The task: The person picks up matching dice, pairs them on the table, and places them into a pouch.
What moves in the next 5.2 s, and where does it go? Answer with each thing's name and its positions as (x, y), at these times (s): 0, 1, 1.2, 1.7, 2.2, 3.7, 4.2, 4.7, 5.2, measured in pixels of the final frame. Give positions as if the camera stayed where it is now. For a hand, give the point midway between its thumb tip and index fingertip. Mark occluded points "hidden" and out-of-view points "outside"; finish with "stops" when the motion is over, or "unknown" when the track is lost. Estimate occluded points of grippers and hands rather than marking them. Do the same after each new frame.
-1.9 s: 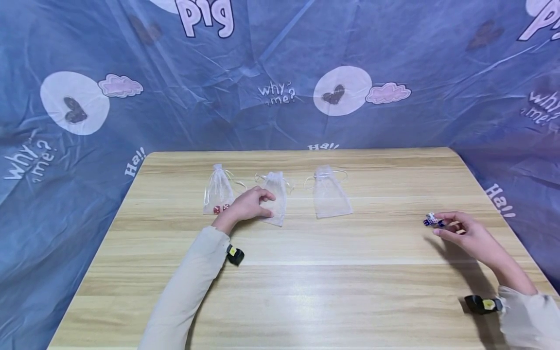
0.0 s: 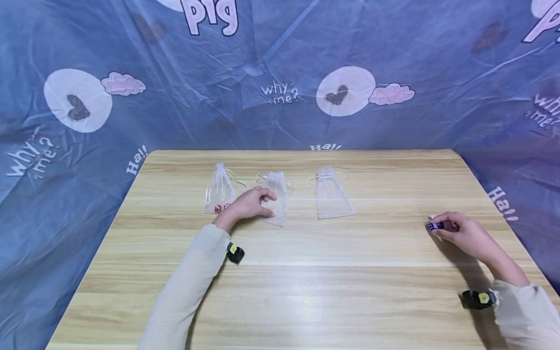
blue die: (431, 227) (389, 225) (377, 227) (354, 233) (334, 243) (312, 258) stops
right hand: (442, 229) (397, 229) (385, 230) (363, 238) (340, 248) (317, 264) (333, 255) (365, 240) (404, 225)

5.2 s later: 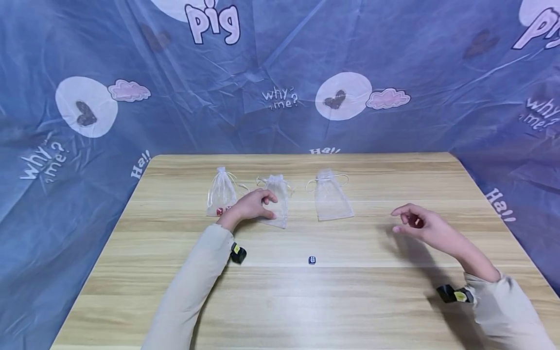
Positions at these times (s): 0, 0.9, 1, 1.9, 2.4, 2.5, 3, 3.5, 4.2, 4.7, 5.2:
blue die: (441, 224) (441, 224) (441, 224) (441, 224) (444, 226) (443, 225) (444, 226) (444, 226) (428, 226) (399, 225) (372, 233)
right hand: (401, 224) (461, 223) (461, 224) (455, 227) (453, 228) (453, 229) (452, 229) (453, 230) (438, 230) (409, 228) (380, 238)

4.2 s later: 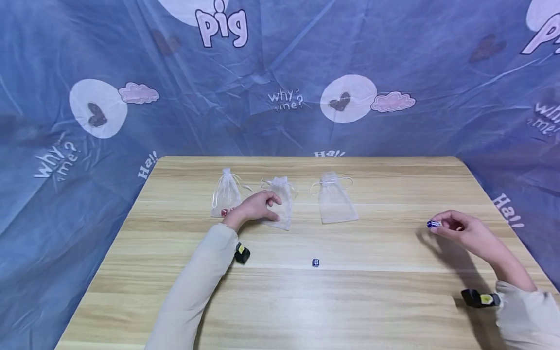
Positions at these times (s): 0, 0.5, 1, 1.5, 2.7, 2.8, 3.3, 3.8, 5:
blue die: (432, 225) (404, 223) (377, 231) (355, 245) (327, 263) stops
right hand: (442, 228) (413, 226) (385, 236) (363, 250) (332, 269) (331, 268) (331, 268) (331, 268) (328, 233)

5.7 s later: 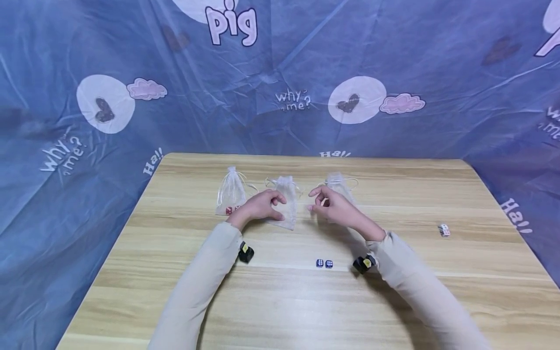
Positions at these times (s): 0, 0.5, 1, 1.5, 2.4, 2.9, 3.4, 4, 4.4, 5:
sheer white drawstring pouch: (285, 203) (285, 203) (285, 203) (284, 204) (290, 206) (291, 217) (292, 221) (296, 224) (296, 228) (296, 230)
left hand: (289, 212) (290, 212) (290, 212) (288, 209) (281, 190) (286, 196) (287, 202) (289, 211) (287, 216) (287, 226)
right hand: (316, 203) (304, 188) (300, 189) (299, 193) (307, 190) (307, 201) (308, 206) (309, 213) (312, 217) (318, 222)

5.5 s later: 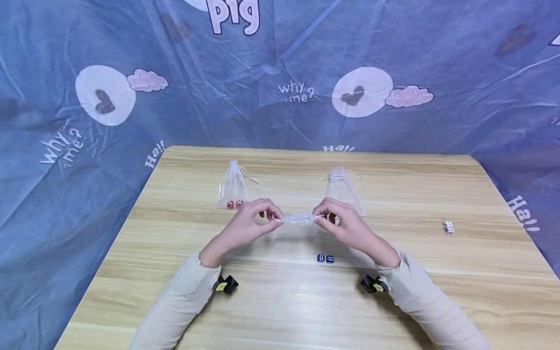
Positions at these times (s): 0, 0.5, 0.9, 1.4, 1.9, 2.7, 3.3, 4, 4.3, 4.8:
sheer white drawstring pouch: (297, 225) (297, 224) (297, 225) (297, 224) (295, 229) (293, 234) stops
left hand: (287, 223) (294, 223) (294, 224) (294, 226) (295, 231) (301, 236) (298, 235) (297, 234) (297, 236) (295, 239)
right hand: (321, 220) (316, 220) (311, 225) (314, 222) (312, 226) (306, 230) (312, 228) (308, 235) (307, 237) (311, 235)

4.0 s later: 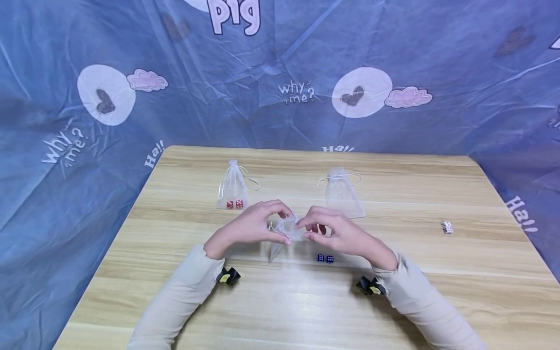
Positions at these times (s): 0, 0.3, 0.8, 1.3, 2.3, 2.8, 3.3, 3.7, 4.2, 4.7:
right hand: (307, 235) (306, 236) (310, 234) (309, 232) (320, 232) (335, 254) (337, 260) stops

